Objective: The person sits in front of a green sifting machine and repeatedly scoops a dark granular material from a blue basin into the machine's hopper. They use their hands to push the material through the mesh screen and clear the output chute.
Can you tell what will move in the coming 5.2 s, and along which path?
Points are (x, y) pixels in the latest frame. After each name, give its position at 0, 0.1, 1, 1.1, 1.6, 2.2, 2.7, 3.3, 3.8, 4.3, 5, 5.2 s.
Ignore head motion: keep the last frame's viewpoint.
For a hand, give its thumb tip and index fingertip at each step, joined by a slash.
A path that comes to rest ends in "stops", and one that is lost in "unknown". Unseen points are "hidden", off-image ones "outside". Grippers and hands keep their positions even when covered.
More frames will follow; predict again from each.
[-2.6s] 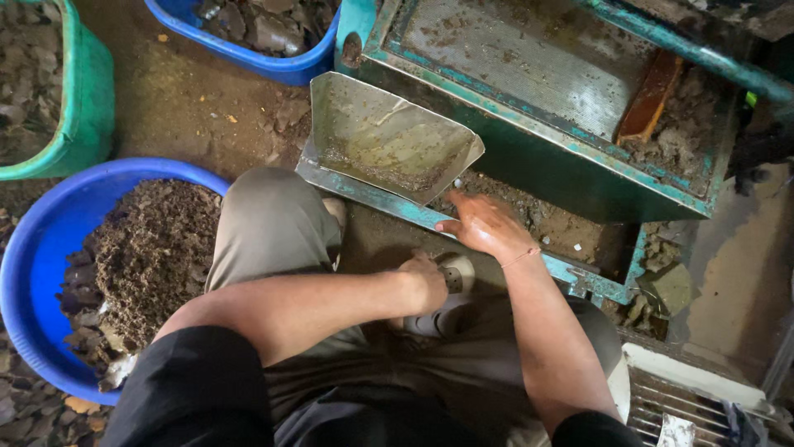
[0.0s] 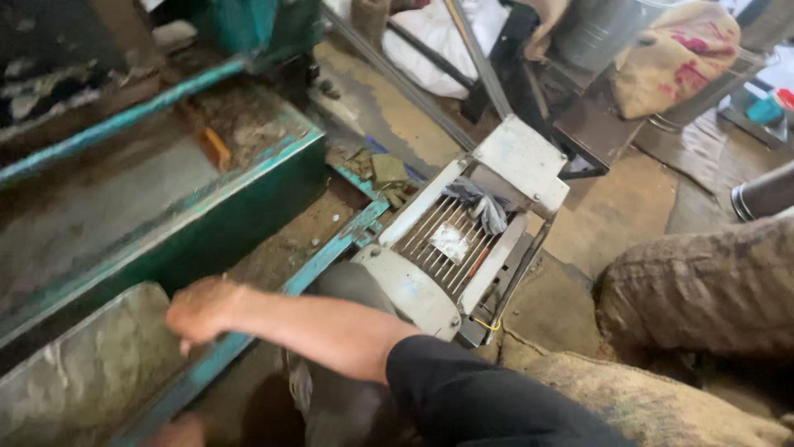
brown wooden scraper block: (205, 134) (205, 134) (205, 134) (205, 134) (206, 148) outside outside (101, 193) (88, 201) (2, 278) (179, 153) (179, 153)
right hand: (185, 354)/(193, 332) (181, 346)/(189, 324) (180, 354)/(162, 323) (188, 318)/(176, 289) (205, 157)/(238, 141) outside outside (74, 191)/(113, 185) (83, 184)/(85, 187) outside/(35, 256) (185, 186)/(215, 157) (184, 217)/(200, 175)

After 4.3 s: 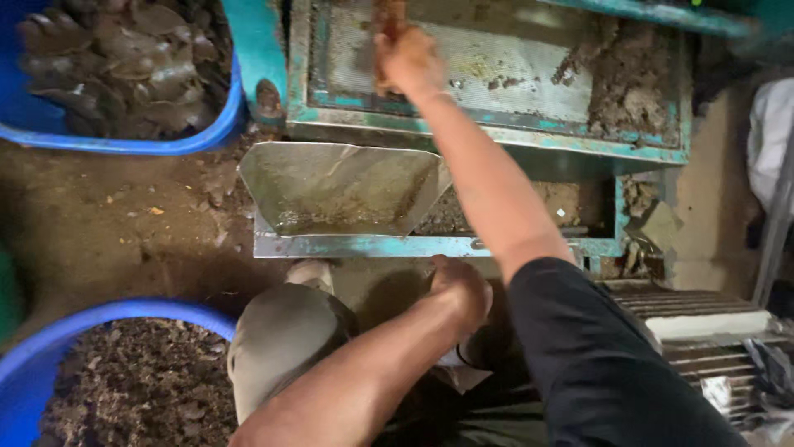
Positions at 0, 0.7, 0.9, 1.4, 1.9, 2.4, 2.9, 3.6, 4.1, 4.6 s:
brown wooden scraper block: (388, 43) (610, 66) stops
left hand: (468, 327)/(469, 298) (477, 316)/(473, 303) (479, 317)/(476, 304) (469, 321)/(465, 309) (440, 318)/(436, 310) (440, 315)/(435, 302) (441, 320)/(437, 311) stops
right hand: (384, 32)/(410, 42) (563, 98)/(602, 94) (559, 134)/(600, 108) (482, 267)/(486, 230) (468, 254)/(469, 212) (468, 265)/(467, 222) (467, 268)/(467, 225) stops

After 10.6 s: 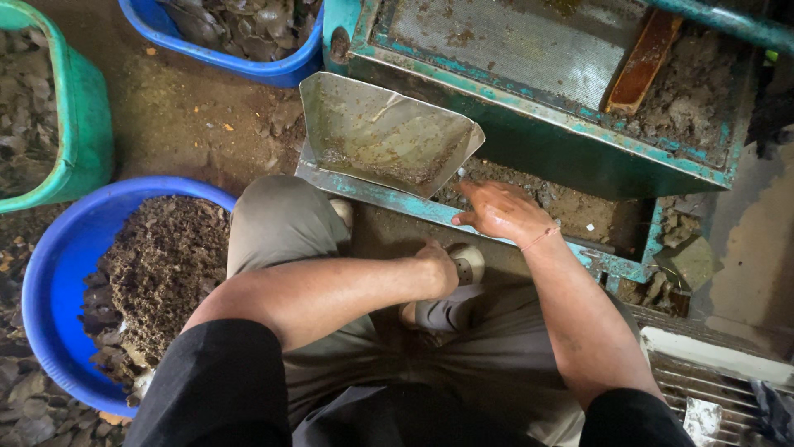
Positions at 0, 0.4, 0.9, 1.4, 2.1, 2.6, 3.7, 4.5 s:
left hand: (423, 296)/(430, 283) (430, 290)/(432, 279) (429, 291)/(432, 283) (427, 292)/(431, 283) (430, 294)/(430, 286) (422, 282)/(430, 281) (404, 283)/(429, 266) (422, 283)/(441, 267)
right hand: (453, 222)/(461, 190) (454, 222)/(463, 190) (454, 222)/(465, 193) (453, 223)/(463, 194) (460, 222)/(470, 195) (441, 213)/(447, 199) (436, 206)/(439, 184) (445, 210)/(451, 189)

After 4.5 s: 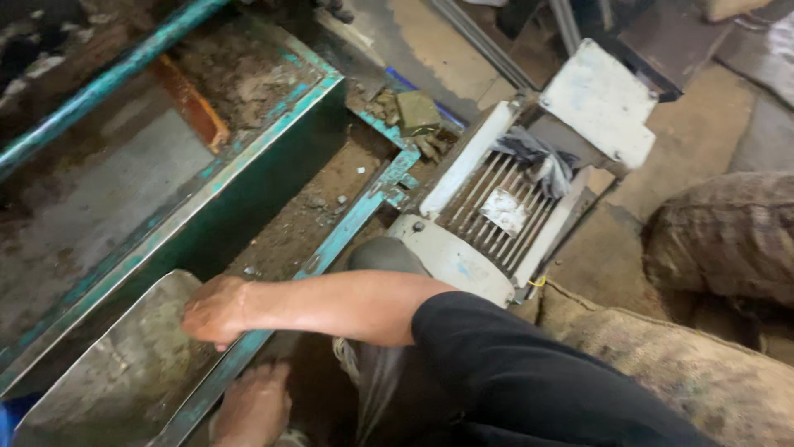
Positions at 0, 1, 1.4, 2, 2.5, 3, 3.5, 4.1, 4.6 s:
brown wooden scraper block: (190, 104) (153, 126) (182, 109) (70, 197) (3, 254) (110, 151) (76, 202) (21, 219) (134, 125)
left hand: (283, 401)/(283, 367) (274, 362)/(272, 349) (280, 364)/(282, 348) (286, 367)/(284, 342) (284, 382)/(282, 351) (291, 375)/(291, 351) (288, 370)/(287, 350) (280, 378)/(279, 352) (299, 370)/(297, 352)
right hand: (221, 348)/(206, 330) (172, 133)/(199, 122) (187, 125)/(227, 101) (63, 186)/(69, 176) (3, 246)/(42, 239) (119, 141)/(155, 145) (68, 180)/(93, 187) (67, 213)/(105, 205) (165, 115)/(206, 97)

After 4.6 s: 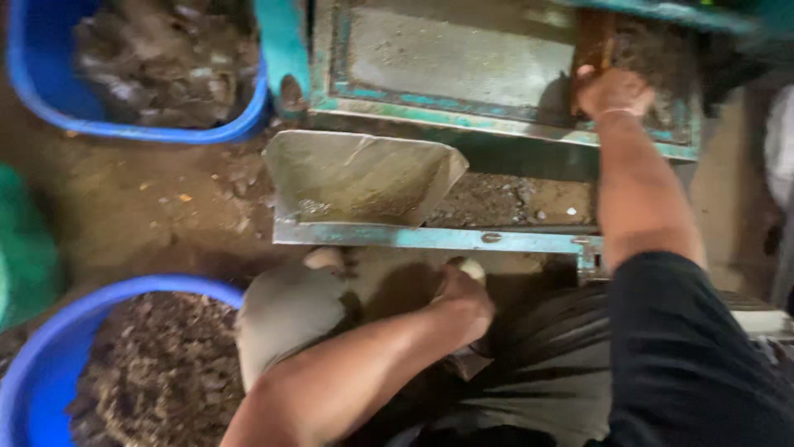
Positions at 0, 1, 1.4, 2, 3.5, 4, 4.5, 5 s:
brown wooden scraper block: (593, 60) (589, 77) stops
left hand: (472, 321)/(471, 304) (443, 320)/(442, 312) (433, 318)/(438, 303) (440, 326)/(443, 311) (448, 329)/(450, 314) (439, 340)/(448, 317) stops
right hand: (588, 65)/(618, 82) (457, 229)/(476, 202) (456, 231)/(474, 205) (465, 227)/(484, 201) stops

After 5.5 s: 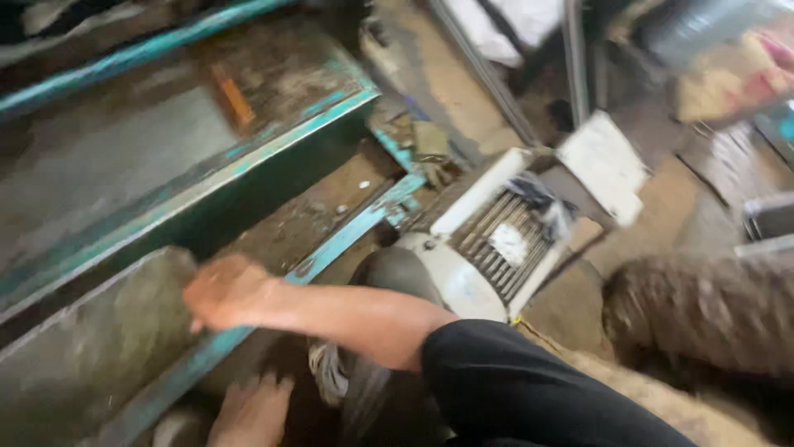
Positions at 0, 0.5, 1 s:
left hand: (274, 413)/(281, 386) (283, 401)/(281, 381) (270, 410)/(271, 400)
right hand: (197, 333)/(216, 307) (196, 337)/(211, 314) (184, 348)/(194, 307)

